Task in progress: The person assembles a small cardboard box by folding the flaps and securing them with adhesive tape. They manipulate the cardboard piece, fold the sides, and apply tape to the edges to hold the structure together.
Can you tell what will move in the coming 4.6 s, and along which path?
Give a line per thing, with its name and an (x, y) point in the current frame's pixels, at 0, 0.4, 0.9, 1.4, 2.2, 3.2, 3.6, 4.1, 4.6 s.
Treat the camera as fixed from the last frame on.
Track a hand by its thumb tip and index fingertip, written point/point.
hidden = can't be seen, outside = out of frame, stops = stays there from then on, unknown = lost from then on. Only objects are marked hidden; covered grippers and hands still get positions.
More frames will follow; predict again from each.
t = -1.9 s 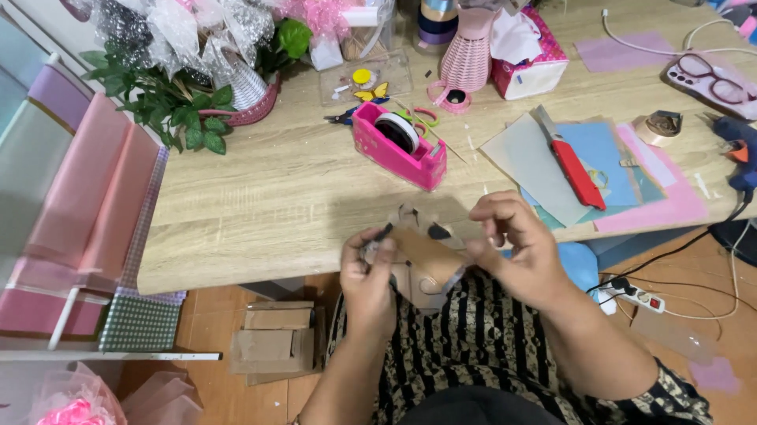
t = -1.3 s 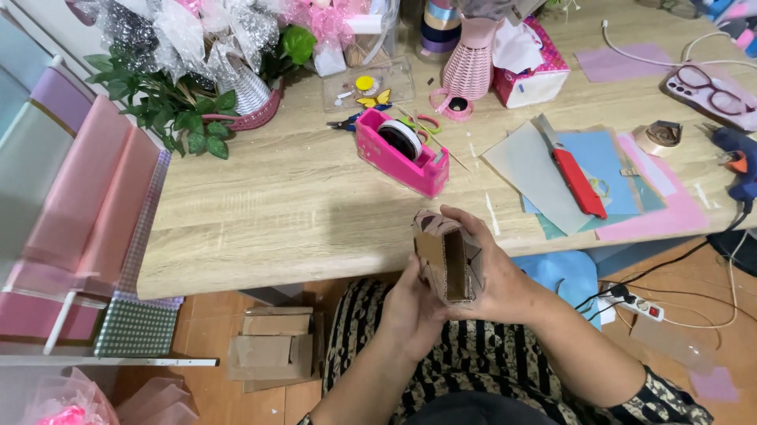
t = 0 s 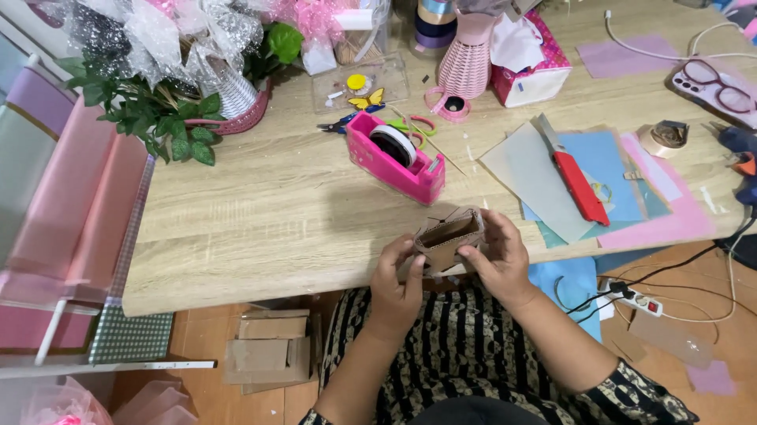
left hand: (418, 258)/(407, 240) (424, 258)/(410, 245) (426, 259)/(426, 244) (433, 263)/(429, 247) (433, 259)/(427, 232) (434, 254)/(431, 232) (427, 254)/(417, 239) (420, 265)/(422, 262) (435, 272)/(433, 265)
right hand: (461, 248)/(490, 211) (467, 248)/(499, 225) (467, 247)/(484, 226) (471, 252)/(474, 233) (473, 246)/(482, 211) (474, 242)/(473, 221) (477, 241)/(488, 222) (479, 246)/(485, 242) (475, 248)/(477, 247)

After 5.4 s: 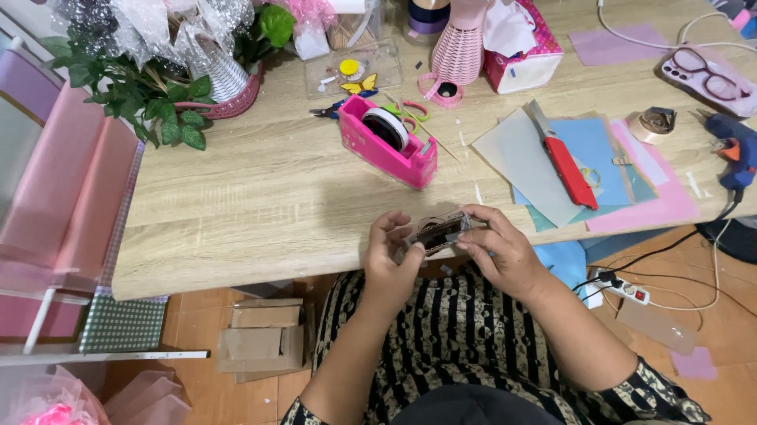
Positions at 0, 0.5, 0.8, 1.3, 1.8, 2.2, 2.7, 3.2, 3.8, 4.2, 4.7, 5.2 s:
small cardboard box with heart-patterned wrap: (439, 234) (440, 234) (440, 234) (438, 233) (436, 230) (427, 224) (429, 226) (428, 223) (424, 222) (424, 218) (423, 218) (431, 227)
left hand: (421, 247)/(402, 215) (414, 238)/(405, 224) (438, 252)/(420, 250) (436, 249)/(418, 251) (437, 249)/(417, 248) (427, 242)/(409, 242) (423, 241)/(415, 238) (422, 240)/(410, 225) (421, 241)/(395, 207) (425, 248)/(385, 207) (421, 244)/(396, 217) (443, 276)/(429, 247)
right hand: (463, 242)/(460, 239) (458, 242)/(458, 239) (458, 238)/(460, 236) (459, 239)/(463, 236) (456, 234)/(457, 233) (449, 230)/(444, 226) (446, 233)/(445, 227) (446, 226)/(443, 220) (451, 206)/(444, 193) (446, 216)/(453, 178) (421, 266)/(436, 227) (417, 272)/(479, 191)

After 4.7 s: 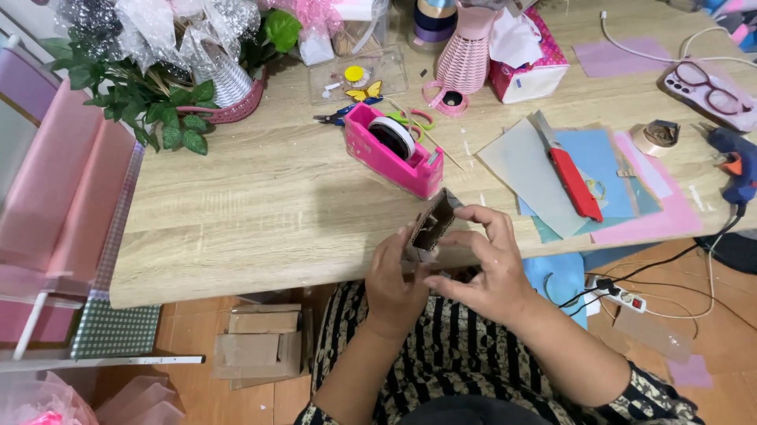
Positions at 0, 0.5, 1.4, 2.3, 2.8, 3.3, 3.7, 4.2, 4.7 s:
small cardboard box with heart-patterned wrap: (431, 229) (441, 239) (451, 241) (441, 241) (441, 253) (435, 224) (435, 231) (433, 227) (431, 226)
left hand: (428, 255)/(403, 227) (453, 289)/(438, 259) (435, 249)/(429, 227) (439, 259)/(414, 232) (428, 267)/(416, 226) (433, 277)/(439, 240) (435, 266)/(432, 258) (429, 249)/(424, 252) (423, 247)/(415, 247)
right hand: (428, 277)/(444, 239) (425, 284)/(490, 204) (438, 283)/(456, 257) (459, 256)/(480, 205) (465, 286)/(458, 223) (447, 250)/(439, 232) (453, 266)/(452, 239) (454, 243)/(456, 244) (452, 243)/(457, 243)

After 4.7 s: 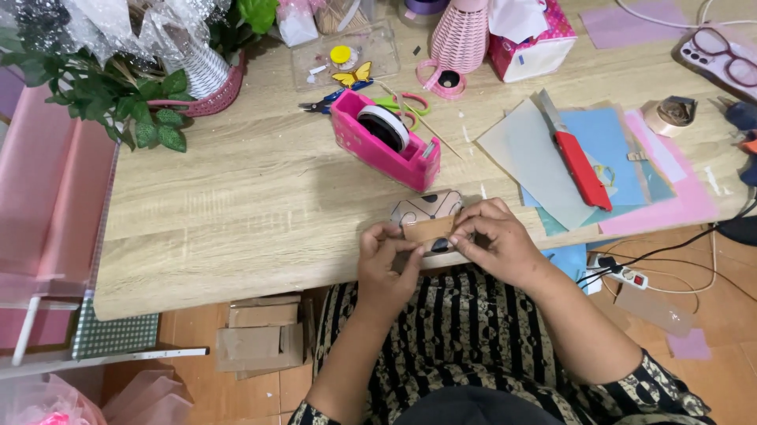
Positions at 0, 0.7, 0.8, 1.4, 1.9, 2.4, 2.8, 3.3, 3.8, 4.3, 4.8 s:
small cardboard box with heart-patterned wrap: (428, 222) (421, 224) (424, 224) (420, 223) (397, 230) (402, 234) (405, 237) (405, 242) (413, 244) (418, 247) (421, 245)
left hand: (420, 246)/(411, 246) (419, 249)/(377, 208) (417, 247)/(379, 209) (417, 245)/(382, 210) (394, 260)/(345, 227) (404, 277)/(348, 244) (404, 280)/(347, 245) (404, 285)/(343, 251) (415, 290)/(358, 260) (417, 293)/(364, 262) (425, 295)/(373, 265)
right hand: (450, 239)/(456, 238) (450, 236)/(451, 229) (451, 237)/(451, 205) (451, 220)/(452, 174) (455, 220)/(464, 171) (432, 242)/(459, 177) (450, 248)/(475, 185) (460, 259)/(461, 233) (480, 244)/(482, 239) (481, 262)/(482, 254) (474, 249)/(481, 247)

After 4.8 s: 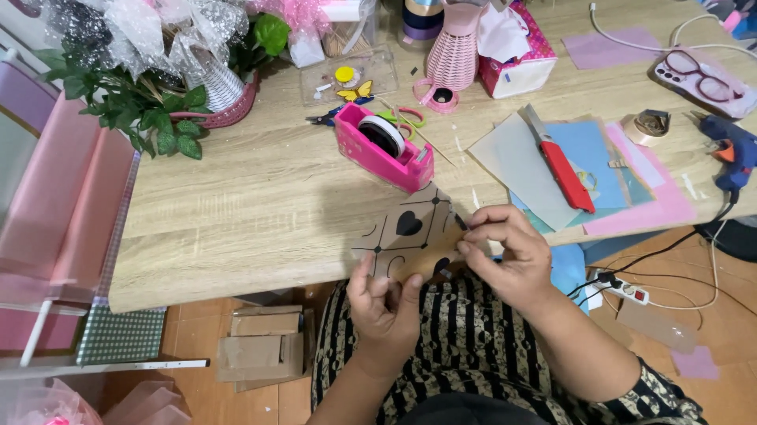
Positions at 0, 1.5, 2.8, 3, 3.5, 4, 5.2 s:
small cardboard box with heart-patterned wrap: (414, 238) (466, 244) (358, 204) (335, 198) (366, 199) (410, 189) (422, 191)
pink tape dispenser: (383, 148) (383, 148) (383, 148) (386, 148) (434, 136) (447, 125) (441, 131)
left hand: (418, 286)/(370, 257) (433, 267)/(471, 252) (360, 228)/(339, 214) (343, 223)/(318, 215) (361, 222)/(342, 205) (398, 216)/(385, 191) (406, 221)/(371, 170)
right hand: (462, 242)/(468, 239) (477, 261)/(475, 197) (442, 225)/(460, 162) (420, 200)/(448, 139) (441, 178)/(484, 122) (446, 174)/(498, 120) (450, 200)/(478, 160)

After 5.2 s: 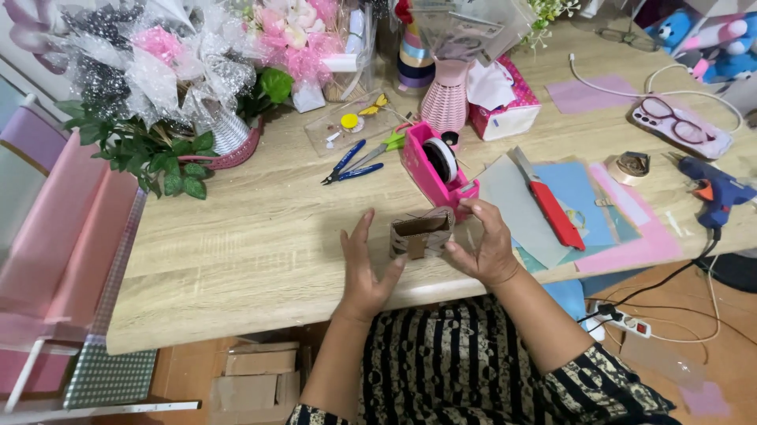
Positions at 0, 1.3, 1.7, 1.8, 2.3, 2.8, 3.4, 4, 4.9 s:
left hand: (406, 263)/(371, 213) (398, 259)/(351, 219) (395, 258)/(349, 220) (394, 259)/(348, 219) (393, 261)/(350, 223) (376, 255)/(342, 221) (369, 257)/(339, 222) (388, 258)/(353, 221) (422, 249)/(411, 225)
right hand: (448, 242)/(473, 204) (439, 249)/(469, 210) (441, 246)/(471, 208) (441, 245)/(471, 208) (443, 246)/(473, 208) (449, 240)/(481, 202) (453, 235)/(482, 201) (448, 239)/(472, 206) (441, 244)/(451, 226)

